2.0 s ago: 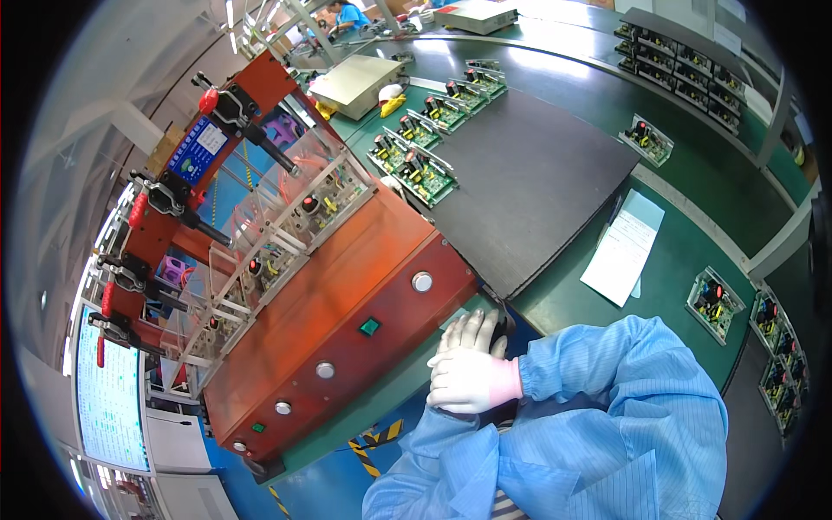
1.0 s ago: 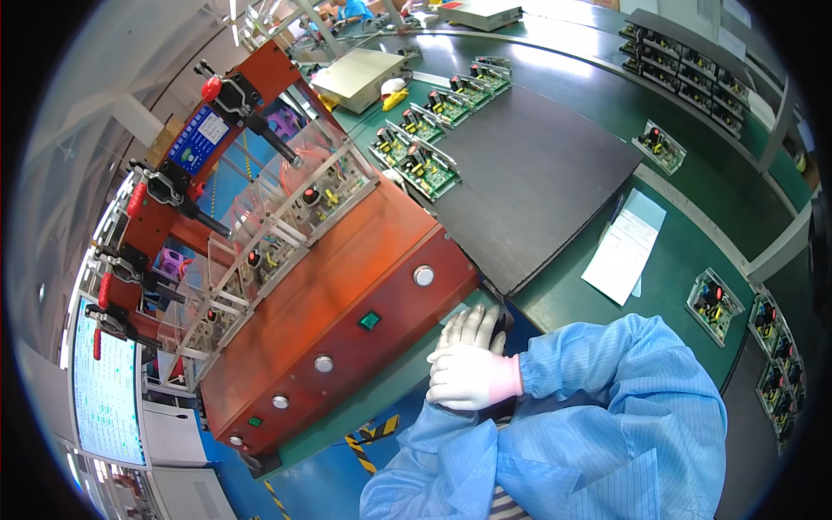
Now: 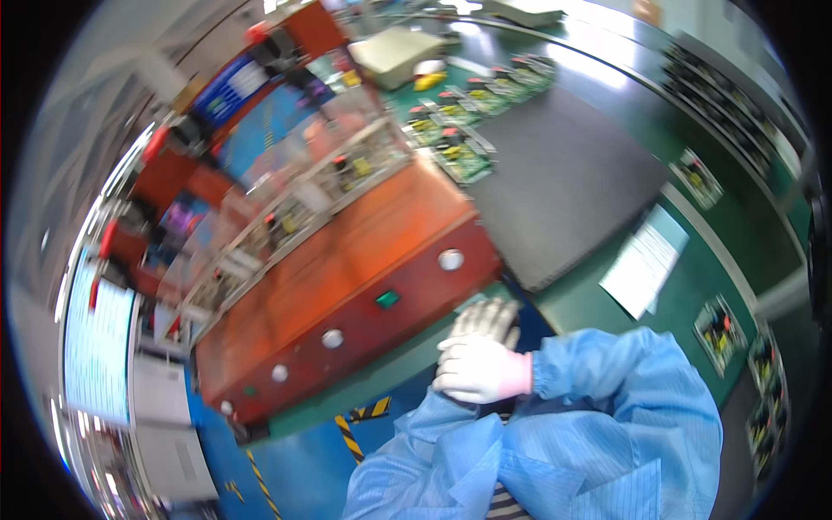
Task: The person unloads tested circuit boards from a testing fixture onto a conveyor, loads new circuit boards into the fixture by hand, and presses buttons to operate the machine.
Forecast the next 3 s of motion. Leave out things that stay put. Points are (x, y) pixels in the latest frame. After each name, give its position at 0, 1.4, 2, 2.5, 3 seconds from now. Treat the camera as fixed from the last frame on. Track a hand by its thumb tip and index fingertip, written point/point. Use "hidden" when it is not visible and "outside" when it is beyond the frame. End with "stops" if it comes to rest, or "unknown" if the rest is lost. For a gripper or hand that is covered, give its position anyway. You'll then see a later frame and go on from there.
left hand: (524, 295)/(517, 272) (520, 313)/(527, 304) (521, 313)/(525, 300) (526, 314)/(527, 298) (530, 333)/(533, 313)
right hand: (447, 388)/(442, 375) (460, 378)/(447, 376) stops

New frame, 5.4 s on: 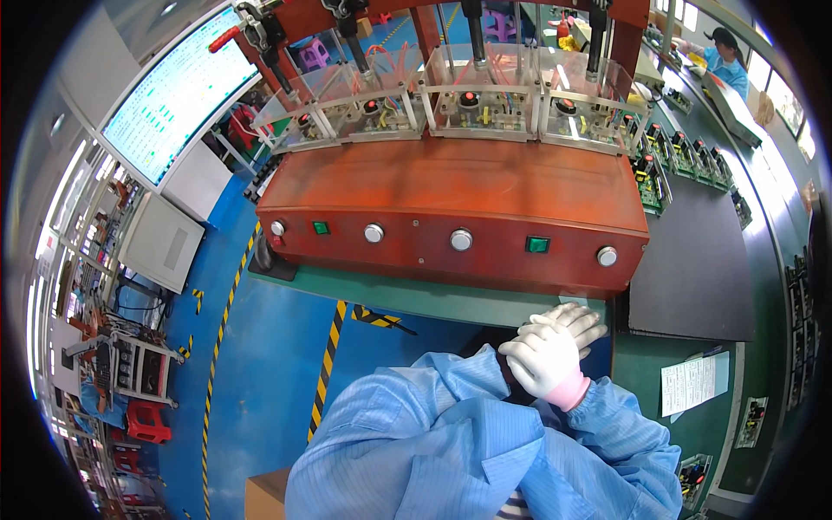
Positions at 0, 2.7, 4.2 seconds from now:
left hand: (569, 354)/(581, 327) (524, 315)/(559, 301) (515, 315)/(549, 297)

